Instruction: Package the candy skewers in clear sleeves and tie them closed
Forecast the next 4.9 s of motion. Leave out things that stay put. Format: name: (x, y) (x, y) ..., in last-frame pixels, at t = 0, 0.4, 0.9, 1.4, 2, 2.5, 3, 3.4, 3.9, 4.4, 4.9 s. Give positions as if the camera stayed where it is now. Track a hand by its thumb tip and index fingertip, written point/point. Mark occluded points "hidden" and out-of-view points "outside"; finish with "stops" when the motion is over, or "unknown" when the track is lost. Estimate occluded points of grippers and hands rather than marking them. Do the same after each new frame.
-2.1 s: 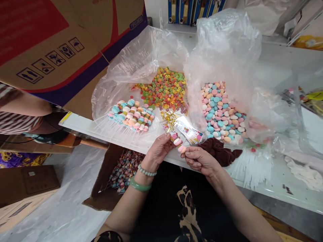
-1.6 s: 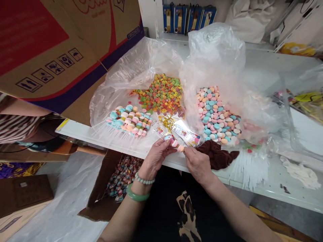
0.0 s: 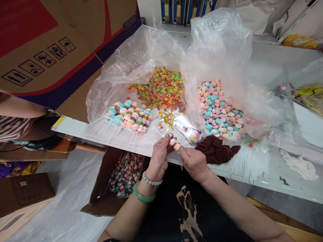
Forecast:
pastel marshmallow candy skewer: (173, 141) (168, 141) (171, 141) (171, 141) (171, 138) (175, 139) (171, 137) (167, 136) (170, 135) (164, 131) (169, 130)
clear printed sleeve: (163, 129) (155, 128) (161, 132) (163, 129) (165, 133) (169, 133) (167, 134) (165, 134) (167, 132) (163, 130) (168, 129)
left hand: (170, 134)/(172, 138) (161, 132)/(163, 132) (164, 133)/(169, 135) (165, 134)/(173, 134) (170, 134)/(169, 132) (178, 137)/(178, 136) (172, 134)/(174, 137) (164, 129)/(168, 131) (171, 133)/(173, 134) (179, 137)/(177, 135) (177, 139)/(175, 145)
right hand: (183, 152)/(179, 150) (179, 151)/(175, 152) (179, 154)/(178, 155) (177, 153)/(178, 154) (178, 148)/(179, 152) (180, 144)/(182, 153) (179, 146)/(179, 150) (177, 146)/(176, 149) (175, 144)/(175, 148) (177, 145)/(177, 149) (182, 146)/(181, 150)

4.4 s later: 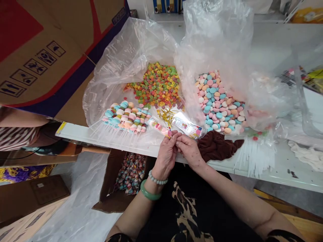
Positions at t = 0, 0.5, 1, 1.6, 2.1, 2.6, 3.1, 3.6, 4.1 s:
pastel marshmallow candy skewer: (163, 130) (167, 128) (169, 128) (165, 129) (161, 132) (160, 132) (153, 134) (154, 144) (161, 131)
clear printed sleeve: (161, 129) (166, 128) (169, 127) (165, 128) (160, 131) (160, 131) (152, 133) (153, 144) (161, 130)
left hand: (177, 135)/(176, 133) (176, 137)/(175, 143) (180, 138)/(179, 140) (180, 138)/(177, 142) (169, 133)/(169, 140) (173, 136)/(176, 132) (166, 134)/(169, 139) (167, 153)/(169, 152) (161, 146)/(160, 147)
right hand: (177, 143)/(177, 148) (181, 144)/(181, 148) (185, 143)/(184, 148) (181, 145)/(175, 137) (175, 150)/(170, 150) (175, 143)/(175, 143) (173, 148)/(172, 146) (167, 151)/(169, 156) (156, 131)/(160, 131)

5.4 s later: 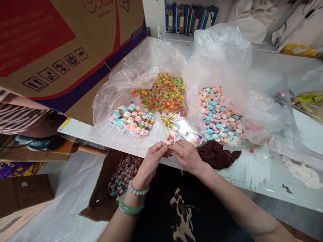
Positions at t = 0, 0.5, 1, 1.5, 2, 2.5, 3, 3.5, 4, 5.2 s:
pastel marshmallow candy skewer: (171, 138) (177, 141) (171, 135) (166, 133) (176, 138) (187, 153) (173, 164) (158, 175) (150, 174) hidden
clear printed sleeve: (172, 138) (177, 140) (171, 135) (166, 133) (177, 137) (187, 153) (173, 164) (158, 175) (149, 175) hidden
gold twist tie: hidden (175, 152) (169, 149) (170, 149) (170, 145) (178, 156) (170, 159) (161, 161) hidden hidden
left hand: (169, 146)/(169, 153) (174, 151)/(172, 157) (168, 146)/(167, 152) (166, 142)/(165, 149) (175, 146)/(172, 152) (176, 156)/(175, 162) (164, 157)/(161, 162) (160, 162)/(165, 175) (145, 177)/(143, 183) (194, 143)/(193, 140)
right hand: (172, 149)/(171, 154) (177, 159)/(179, 158) (173, 155)/(175, 155) (172, 152)/(173, 152) (174, 148)/(169, 147) (170, 162)/(169, 154) (165, 158)/(165, 164) (161, 165)/(164, 169) (176, 163)/(172, 164) (195, 139)/(198, 142)

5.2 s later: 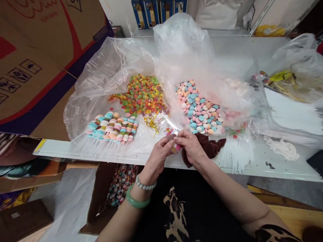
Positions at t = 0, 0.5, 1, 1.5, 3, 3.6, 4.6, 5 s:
clear printed sleeve: (169, 133) (149, 148) (132, 147) (131, 151) (133, 150) (123, 158) (109, 157) (108, 163)
pastel marshmallow candy skewer: hidden hidden hidden hidden hidden hidden (109, 132) (145, 120)
left hand: (175, 141)/(175, 137) (152, 146)/(156, 146) (129, 146)/(136, 147) (134, 148)/(138, 150) (137, 150)/(138, 154) (118, 153)/(120, 155) (112, 154)/(112, 161) (108, 157)/(111, 157)
right hand: (175, 137)/(180, 139) (156, 149)/(160, 153) (140, 154)/(147, 156) (140, 156)/(148, 157) (142, 156)/(148, 155) (139, 150)/(141, 155) (108, 146)/(112, 146) (144, 136)/(147, 139)

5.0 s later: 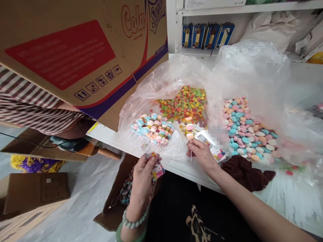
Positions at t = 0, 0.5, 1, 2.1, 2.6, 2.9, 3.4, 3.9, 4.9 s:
clear printed sleeve: (152, 161) (169, 153) (164, 150) (174, 153) (179, 159) (172, 157) (176, 158) (169, 148) (187, 146)
pastel marshmallow candy skewer: (190, 128) (173, 112) (167, 108) (195, 159) (189, 157) (187, 160) (187, 159) (189, 150) (201, 141)
left hand: (156, 156)/(155, 156) (178, 153)/(171, 150) (169, 141)/(174, 146) (184, 150)/(185, 147) (186, 152)/(187, 153) (181, 151)/(184, 153) (185, 152)/(184, 151) (176, 141)/(179, 140) (199, 152)/(197, 155)
right hand: (187, 144)/(187, 148) (179, 127)/(178, 126) (172, 121)/(171, 121) (213, 169)/(206, 169) (203, 166)/(198, 168) (200, 170)/(198, 175) (196, 167)/(194, 171) (197, 164)/(195, 164) (210, 156)/(207, 156)

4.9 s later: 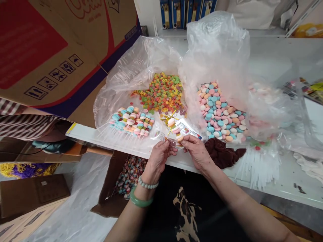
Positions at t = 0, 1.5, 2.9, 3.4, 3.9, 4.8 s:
clear printed sleeve: (161, 135) (154, 132) (155, 133) (156, 127) (162, 133) (161, 134)
pastel marshmallow candy skewer: (175, 128) (175, 137) (170, 144) stops
left hand: (172, 140)/(173, 143) (155, 131)/(158, 138) (163, 139)/(165, 141) (161, 136)/(164, 133) (166, 136)/(170, 138) (168, 139)/(171, 142)
right hand: (182, 142)/(180, 142) (192, 149)/(188, 150) (184, 152)/(182, 156) (182, 150)/(181, 153) (178, 156)/(180, 156) (183, 152)/(181, 156)

